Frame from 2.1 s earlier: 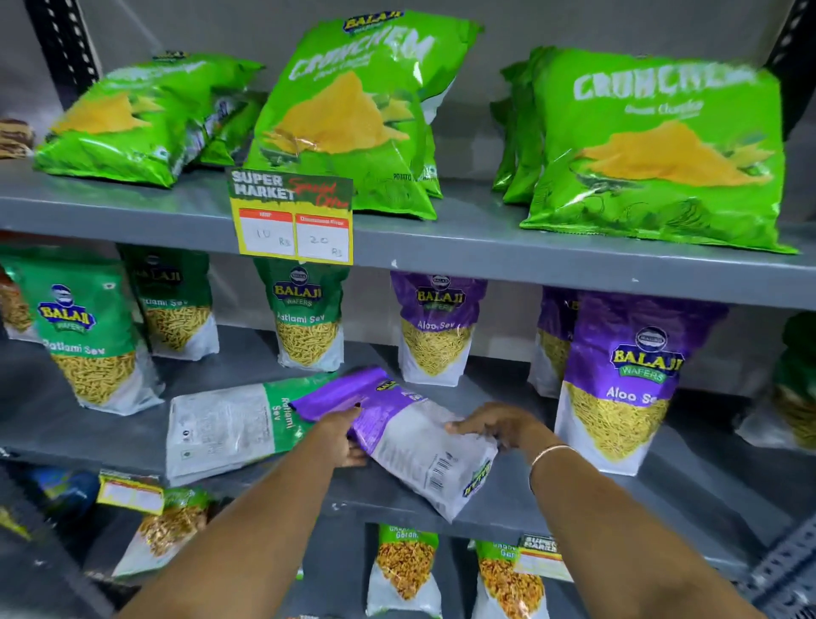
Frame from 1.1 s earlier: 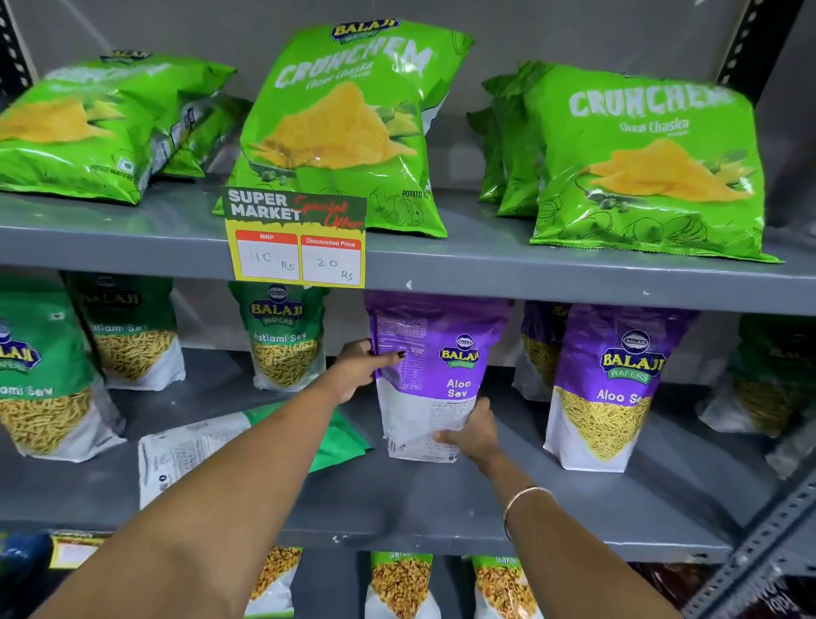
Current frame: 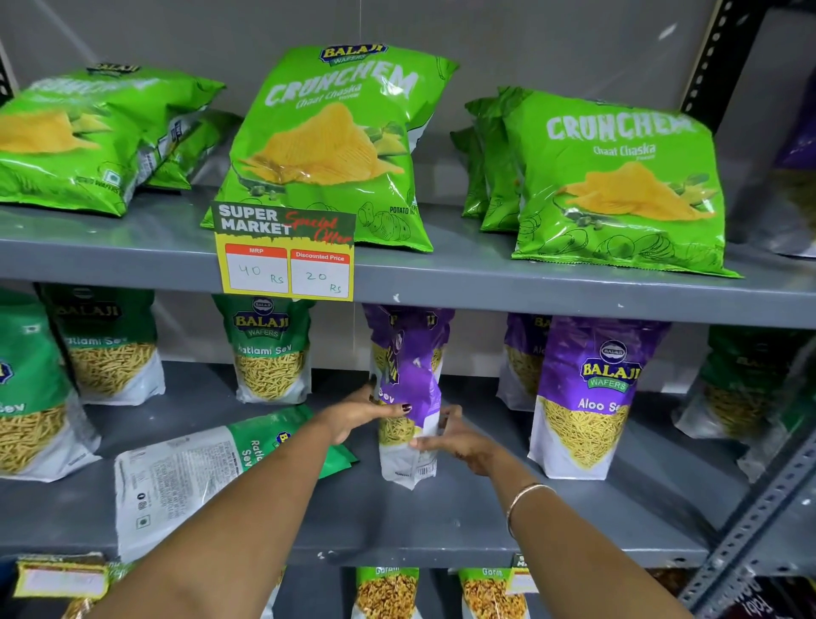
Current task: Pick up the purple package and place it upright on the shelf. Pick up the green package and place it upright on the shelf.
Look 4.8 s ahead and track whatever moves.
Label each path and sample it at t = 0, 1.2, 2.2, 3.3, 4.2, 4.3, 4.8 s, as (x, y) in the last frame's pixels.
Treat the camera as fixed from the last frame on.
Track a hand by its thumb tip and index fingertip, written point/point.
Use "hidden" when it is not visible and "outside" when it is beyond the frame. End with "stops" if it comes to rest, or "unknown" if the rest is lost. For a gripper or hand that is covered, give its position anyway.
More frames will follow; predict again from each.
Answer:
green Ratlami Sev pouch: (217, 472) (217, 472) (210, 479) (235, 382) (231, 388) (232, 390) (240, 386)
left hand: (405, 413)/(390, 393) (359, 427)/(328, 404) (164, 477)/(143, 472) (162, 453)/(198, 413) (195, 455)/(214, 404) (193, 445)/(212, 409) (202, 433)/(201, 412)
right hand: (410, 446)/(427, 417) (439, 457)/(452, 461) (249, 437)/(253, 447) (235, 454)/(248, 458) (211, 463)/(261, 415) (221, 463)/(259, 415) (263, 434)/(282, 413)

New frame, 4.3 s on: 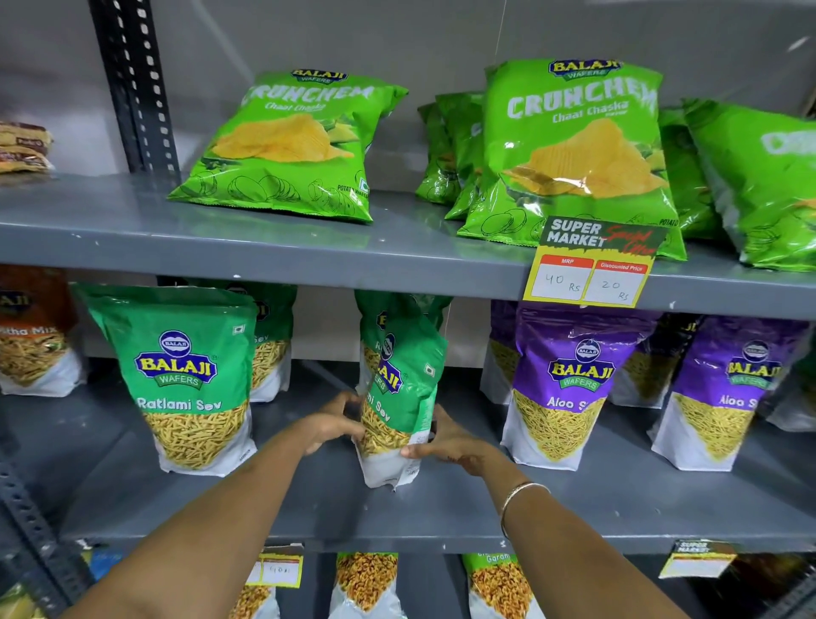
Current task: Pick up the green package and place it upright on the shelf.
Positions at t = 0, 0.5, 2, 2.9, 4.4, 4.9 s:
green Ratlami Sev pouch: (182, 378) (182, 378) (206, 376) (187, 416) (159, 419) (159, 419)
left hand: (361, 440)/(362, 405) (368, 429)/(354, 409) (169, 453)/(161, 423) (138, 509)/(132, 471) (355, 473)/(343, 437) (373, 474)/(355, 449)
right hand: (404, 457)/(415, 411) (430, 430)/(435, 409) (201, 453)/(235, 412) (179, 504)/(224, 457) (417, 458)/(465, 431) (412, 475)/(428, 434)

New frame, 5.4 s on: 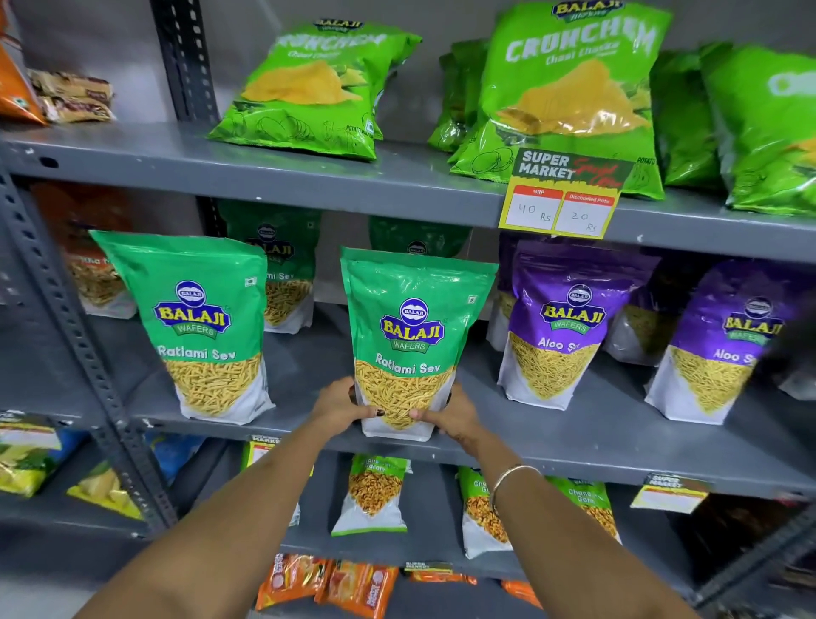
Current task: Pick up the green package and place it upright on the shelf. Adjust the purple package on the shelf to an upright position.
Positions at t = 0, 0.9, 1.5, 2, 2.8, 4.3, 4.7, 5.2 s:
purple Aloo Sev pouch: (562, 325) (562, 325) (562, 325) (568, 345) (592, 368) stops
purple Aloo Sev pouch: (724, 341) (724, 341) (724, 341) (724, 341) (724, 341) (724, 341) (713, 342) (752, 379)
left hand: (376, 412)/(361, 392) (398, 389)/(358, 341) (524, 387)/(490, 349) (539, 409)/(515, 384) (568, 432)/(527, 402) (695, 427)/(657, 383) (688, 409)/(663, 388) (724, 448)/(698, 432)
right hand: (407, 413)/(436, 385) (457, 414)/(497, 389) (570, 387)/(590, 367) (573, 408)/(571, 383) (597, 437)/(593, 408) (735, 411)/(753, 397) (727, 408)/(720, 389) (770, 453)/(766, 431)

